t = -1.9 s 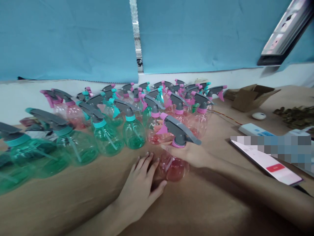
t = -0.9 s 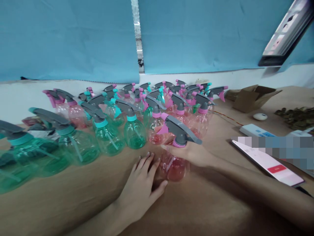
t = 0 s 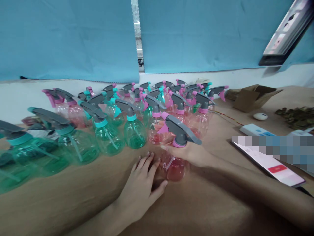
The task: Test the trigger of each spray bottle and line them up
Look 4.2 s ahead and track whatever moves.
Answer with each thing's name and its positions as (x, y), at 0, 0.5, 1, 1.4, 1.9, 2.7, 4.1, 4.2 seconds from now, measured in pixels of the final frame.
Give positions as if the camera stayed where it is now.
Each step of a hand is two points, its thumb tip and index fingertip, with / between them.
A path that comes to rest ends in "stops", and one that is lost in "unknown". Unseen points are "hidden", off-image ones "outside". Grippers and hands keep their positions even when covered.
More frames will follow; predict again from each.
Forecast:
pink spray bottle: (177, 156) (176, 156) (179, 158) (176, 156) (176, 153) (225, 132) (216, 120) (216, 120)
left hand: (164, 182)/(160, 163) (164, 182)/(160, 163) (165, 181)/(160, 161) (164, 180)/(160, 163) (164, 174)/(161, 160) (192, 169)/(192, 156) (189, 164)/(190, 152) (185, 165)/(187, 154)
right hand: (163, 146)/(161, 144) (162, 146)/(161, 144) (170, 147)/(167, 148) (163, 148)/(158, 141) (173, 160)/(177, 130) (230, 142)/(232, 123) (231, 133)/(235, 118) (226, 147)/(225, 130)

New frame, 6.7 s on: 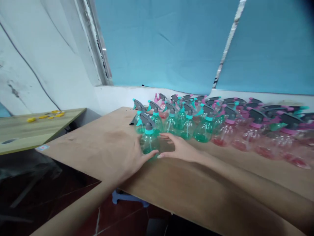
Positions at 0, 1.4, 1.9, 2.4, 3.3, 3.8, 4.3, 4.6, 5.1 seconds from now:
right hand: (162, 157)/(160, 135) (232, 139)/(231, 127) unknown

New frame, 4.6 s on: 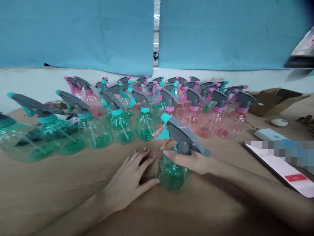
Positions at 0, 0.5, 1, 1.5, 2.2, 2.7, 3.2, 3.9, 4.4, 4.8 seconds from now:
right hand: (167, 154)/(163, 143) (166, 153)/(159, 135) (161, 150)/(154, 131) (166, 155)/(158, 154) (167, 155)/(154, 153) (160, 151)/(153, 146) (161, 150)/(154, 151) (170, 154)/(157, 146) (163, 150)/(157, 152) (164, 149)/(158, 152)

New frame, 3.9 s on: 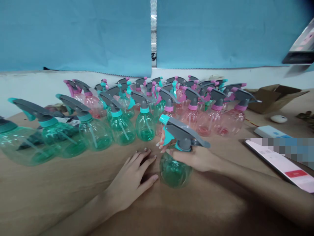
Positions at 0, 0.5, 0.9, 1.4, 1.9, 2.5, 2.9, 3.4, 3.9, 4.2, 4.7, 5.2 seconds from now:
right hand: (170, 153)/(157, 146) (163, 150)/(158, 152) (164, 149)/(158, 152) (165, 149)/(161, 154) (166, 149)/(159, 151) (167, 151)/(162, 153) (169, 151)/(163, 150) (165, 150)/(159, 151) (165, 150)/(157, 150) (164, 150)/(157, 149) (163, 149)/(158, 148) (164, 149)/(160, 148)

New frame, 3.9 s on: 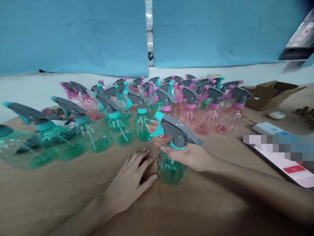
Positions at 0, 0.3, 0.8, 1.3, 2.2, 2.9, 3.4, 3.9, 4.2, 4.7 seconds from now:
green spray bottle: (173, 156) (174, 156) (174, 156) (173, 156) (174, 155) (174, 156) (162, 164) (85, 197) (24, 217) outside
left hand: (155, 176)/(156, 157) (155, 176)/(156, 158) (155, 176)/(156, 158) (155, 176)/(156, 157) (155, 176)/(156, 157) (154, 176)/(156, 158) (158, 184)/(153, 157) (119, 202)/(104, 166) (85, 207)/(67, 174) outside
right hand: (162, 150)/(155, 151) (161, 150)/(155, 150) (161, 149)/(156, 149) (162, 150)/(158, 148) (164, 147)/(156, 147) (161, 147)/(154, 139) (150, 151)/(148, 144) (81, 175)/(93, 165) outside/(38, 183) outside

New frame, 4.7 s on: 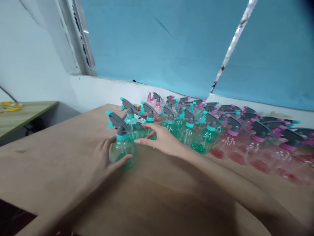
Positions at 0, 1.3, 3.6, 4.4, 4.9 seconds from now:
green spray bottle: (122, 146) (109, 124) (169, 122) stops
green spray bottle: (132, 122) (132, 122) (241, 167) stops
left hand: (129, 154)/(120, 139) (116, 130)/(100, 116) (228, 193)/(218, 167) (220, 179)/(215, 169) (212, 174)/(208, 163)
right hand: (140, 143)/(141, 125) (121, 130)/(133, 120) (236, 154)/(229, 138) (240, 156)/(241, 153) (236, 152)/(231, 140)

